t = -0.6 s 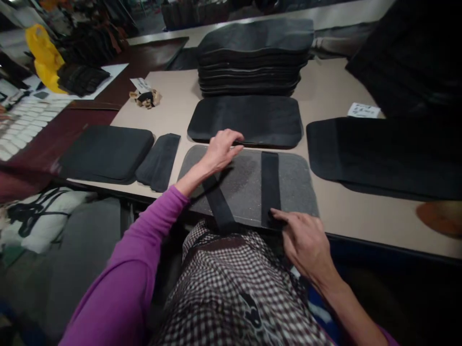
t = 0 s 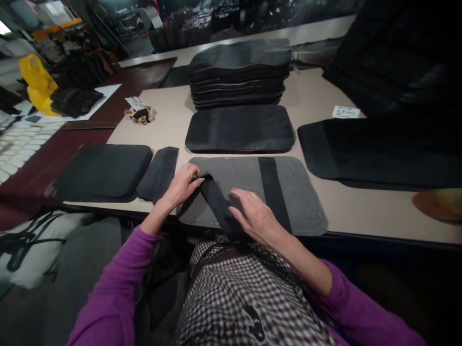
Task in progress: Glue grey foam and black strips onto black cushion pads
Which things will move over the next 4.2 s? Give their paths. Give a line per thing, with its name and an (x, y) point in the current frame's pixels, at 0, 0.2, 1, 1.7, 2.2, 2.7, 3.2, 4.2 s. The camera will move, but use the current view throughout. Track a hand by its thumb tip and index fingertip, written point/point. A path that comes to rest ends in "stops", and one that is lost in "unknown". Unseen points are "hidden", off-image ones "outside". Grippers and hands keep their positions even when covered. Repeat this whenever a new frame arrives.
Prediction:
black fabric strip: (219, 204) (212, 198) (213, 193) (214, 190) (214, 191) (214, 191) (212, 194) (216, 166)
left hand: (203, 180)/(200, 179) (193, 181)/(189, 175) (212, 160)/(212, 155) (215, 164)/(216, 165) (211, 172)/(213, 164) (212, 173)/(215, 165) (212, 164)/(209, 163) (275, 169)/(274, 160)
right hand: (234, 209)/(230, 194) (220, 212)/(218, 195) (218, 200)/(218, 192) (214, 207)/(217, 200) (215, 215)/(217, 206) (211, 223)/(211, 223) (216, 233)/(216, 229) (337, 173)/(324, 173)

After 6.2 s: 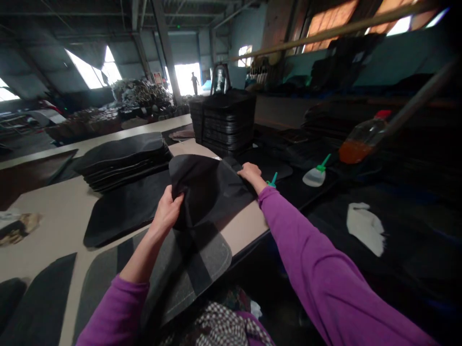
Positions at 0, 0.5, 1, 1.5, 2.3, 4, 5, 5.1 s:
black fabric sheet with printed logos: (209, 190) (167, 230) (136, 294) (169, 293) (166, 269) (176, 258) (180, 260) (170, 265)
left hand: (185, 195)/(183, 191) (89, 240)/(93, 240) outside/(7, 319) outside/(69, 339) (91, 305)/(88, 296) (84, 303)/(79, 286) (105, 303)/(94, 282) (141, 301)/(129, 271)
right hand: (238, 174)/(243, 172) (226, 180)/(225, 184) (202, 229)/(194, 223) (219, 246)/(218, 238) (208, 235)/(208, 229) (205, 248)/(203, 234) (204, 247)/(204, 235) unknown

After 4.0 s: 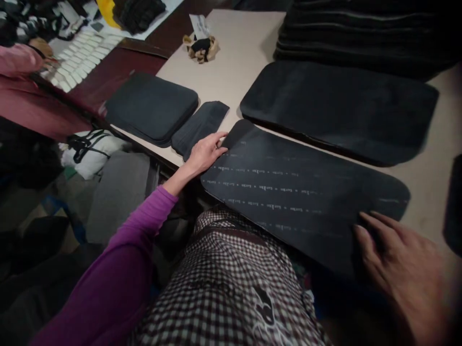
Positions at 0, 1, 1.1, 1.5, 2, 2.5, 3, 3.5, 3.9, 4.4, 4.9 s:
black fabric sheet with printed logos: (296, 192) (297, 199) (297, 197) (290, 193) (286, 191) stops
left hand: (225, 149)/(227, 135) (242, 167)/(243, 143) (265, 195)/(270, 163) (254, 190)/(258, 162) (249, 186)/(252, 159) (244, 180)/(249, 158) (244, 179)/(249, 157) (246, 181)/(250, 158) stops

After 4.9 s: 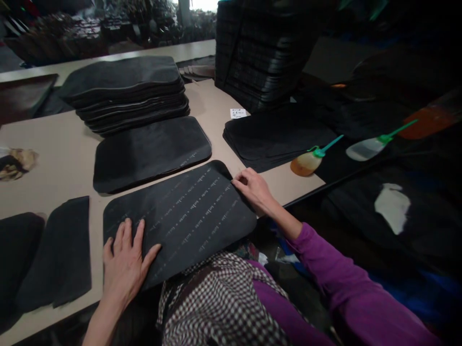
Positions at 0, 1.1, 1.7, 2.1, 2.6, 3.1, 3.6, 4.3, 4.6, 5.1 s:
black fabric sheet with printed logos: (180, 219) (180, 219) (181, 220) (193, 215) (195, 214) (185, 219) (179, 224) (176, 224) (176, 224) (186, 221)
left hand: (154, 244)/(141, 222) (153, 243)/(142, 222) (155, 243)/(143, 222) (143, 245)/(125, 227) (168, 203)/(155, 186) (117, 232)/(104, 216) (182, 277)/(175, 242) (174, 273)/(179, 255) (168, 280)/(161, 260) (128, 301)/(120, 276)
right hand: (234, 181)/(236, 184) (235, 175)/(240, 173) (216, 192)/(209, 177) (218, 190)/(211, 176) (215, 183)/(212, 166) (209, 185)/(211, 167) (220, 247)/(208, 223) (245, 237)/(233, 232) (244, 231)/(234, 214) (247, 206)/(244, 188)

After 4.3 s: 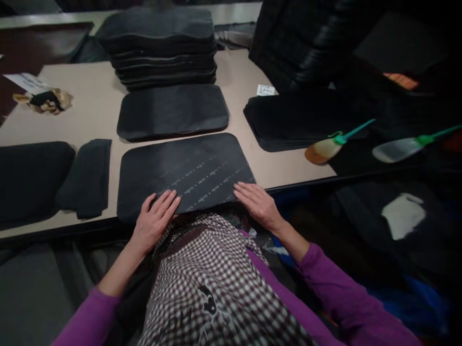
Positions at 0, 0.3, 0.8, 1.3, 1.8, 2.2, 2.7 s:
black fabric sheet with printed logos: (184, 175) (184, 173) (193, 175) (190, 173) (194, 172) (189, 175) (195, 180)
left hand: (175, 214)/(182, 198) (169, 218)/(166, 197) (136, 222)/(133, 202) (137, 157)/(132, 147) (139, 160)/(138, 153) (128, 164)/(127, 164) (114, 177)/(118, 183)
right hand: (242, 201)/(232, 192) (243, 193)/(237, 176) (251, 177)/(252, 162) (231, 139)/(231, 135) (230, 142)/(234, 136) (237, 144)/(246, 151) (251, 150)/(244, 152)

